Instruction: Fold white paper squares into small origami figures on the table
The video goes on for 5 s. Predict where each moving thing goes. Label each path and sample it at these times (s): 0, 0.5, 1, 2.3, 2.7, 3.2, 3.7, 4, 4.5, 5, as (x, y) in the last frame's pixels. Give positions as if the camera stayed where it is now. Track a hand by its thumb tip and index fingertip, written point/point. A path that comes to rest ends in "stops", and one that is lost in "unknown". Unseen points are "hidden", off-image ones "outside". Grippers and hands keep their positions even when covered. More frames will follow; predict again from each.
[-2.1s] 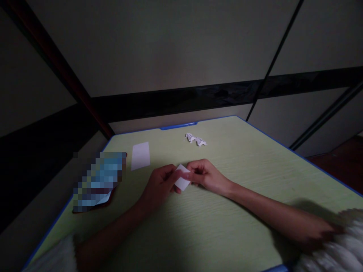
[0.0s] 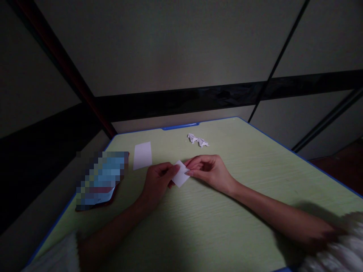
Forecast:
left hand: (180, 166)/(176, 180) (179, 166)/(174, 180) (180, 168)/(176, 181) (176, 163)/(174, 178) (176, 164)/(174, 179) (176, 163)/(173, 177) (183, 170)/(183, 178) (183, 171)/(182, 179) (183, 172)/(183, 180) (184, 176)/(184, 181)
right hand: (186, 176)/(187, 170) (186, 175)/(189, 171) (187, 173)/(190, 175) (188, 164)/(188, 173) (187, 165)/(188, 171) (187, 165)/(187, 171) (188, 174)/(183, 175) (187, 175)/(181, 177) (187, 171)/(184, 175) (185, 171)/(187, 174)

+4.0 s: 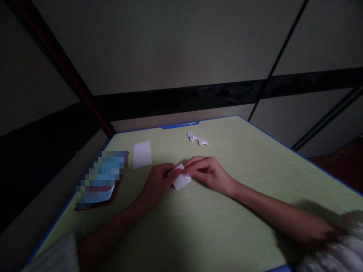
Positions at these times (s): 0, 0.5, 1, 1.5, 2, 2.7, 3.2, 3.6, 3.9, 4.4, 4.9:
folded white paper square: (181, 178) (185, 177) (186, 177) (187, 175) (184, 176) (184, 175) (182, 176) (182, 177) (183, 177) (183, 182) (187, 191)
left hand: (182, 170)/(182, 178) (182, 171)/(183, 179) (184, 175)/(184, 180) (187, 175)/(187, 178) (186, 174)/(189, 176) (187, 171)/(187, 180) (184, 170)/(184, 180) (186, 171)/(183, 180) (188, 173)/(184, 181) (186, 176)/(185, 182) (191, 186)/(185, 193)
right hand: (186, 174)/(180, 176) (187, 170)/(183, 174) (184, 170)/(187, 173) (185, 167)/(188, 169) (185, 168)/(187, 170) (185, 167)/(187, 169) (184, 168)/(187, 170) (184, 168)/(189, 174) (185, 168)/(189, 176) (184, 171)/(191, 179) (184, 180)/(196, 186)

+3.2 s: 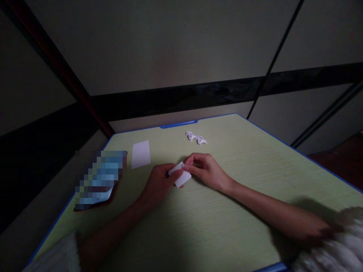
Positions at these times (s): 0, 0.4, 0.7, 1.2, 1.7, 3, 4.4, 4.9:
folded white paper square: (181, 175) (180, 176) (181, 177) (182, 181) (185, 190) (184, 172) (187, 174) (188, 175)
left hand: (183, 170)/(182, 179) (184, 171)/(182, 180) (186, 173)/(183, 181) (185, 175)/(184, 181) (189, 185)/(184, 192) (184, 169)/(183, 181) (177, 172)/(179, 164) (180, 177)/(183, 172)
right hand: (182, 168)/(186, 169) (183, 167)/(187, 173) (183, 168)/(188, 176) (182, 171)/(189, 178) (182, 179)/(194, 185) (183, 167)/(189, 173) stops

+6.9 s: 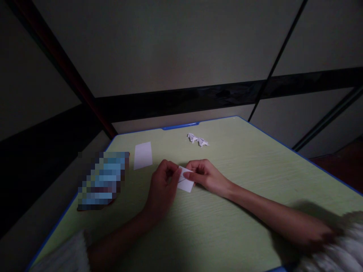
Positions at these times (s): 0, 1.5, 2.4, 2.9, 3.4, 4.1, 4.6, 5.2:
folded white paper square: (185, 180) (189, 179) (193, 187) (191, 187) (185, 170) (182, 175) stops
left hand: (180, 169)/(178, 173) (184, 169)/(184, 181) (188, 177)/(187, 193) (190, 179)/(184, 192) (181, 166)/(178, 180) (183, 170)/(179, 175) (180, 166)/(181, 173) (182, 169)/(180, 176)
right hand: (180, 176)/(188, 180) (187, 177)/(190, 180) (192, 185)/(194, 187) (186, 190)/(190, 189) (184, 181)/(186, 173) (185, 175)/(184, 163) (185, 183)/(183, 161) (186, 177)/(184, 175)

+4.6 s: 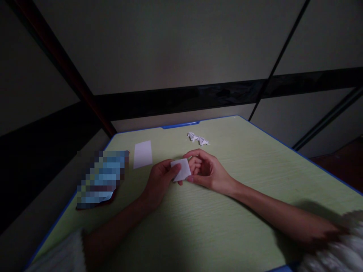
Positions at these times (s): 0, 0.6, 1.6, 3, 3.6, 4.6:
folded white paper square: (181, 170) (182, 172) (185, 174) (184, 174) (184, 176) (190, 187)
left hand: (181, 164)/(182, 172) (183, 168)/(181, 174) (188, 171)/(187, 178) (187, 172)/(186, 177) (187, 171)/(186, 176) (193, 181)/(185, 187)
right hand: (187, 182)/(185, 159) (187, 176)/(185, 174) (187, 171)/(191, 170) (188, 170)/(192, 168) (186, 168)/(191, 173) (187, 177)/(199, 185)

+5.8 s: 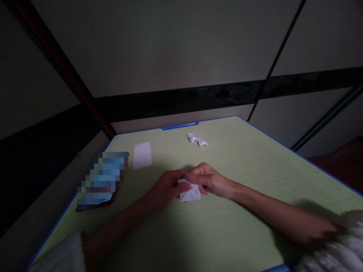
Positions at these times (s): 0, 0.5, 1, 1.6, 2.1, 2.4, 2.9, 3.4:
folded white paper square: (189, 190) (185, 173) (191, 172) (192, 174) (194, 175) (193, 176) (187, 178) (186, 179)
left hand: (195, 187)/(193, 188) (185, 171)/(184, 176) (180, 170)/(185, 166) (182, 174)/(187, 169) (186, 177)/(188, 172) (188, 176)/(187, 176) (184, 171)/(181, 172) (184, 172)/(179, 173)
right hand: (186, 176)/(199, 191) (187, 167)/(192, 177) (190, 164)/(195, 171) (189, 166)/(194, 172) (188, 168)/(195, 174) (187, 168)/(192, 175) (185, 172)/(190, 179) (184, 174)/(189, 181)

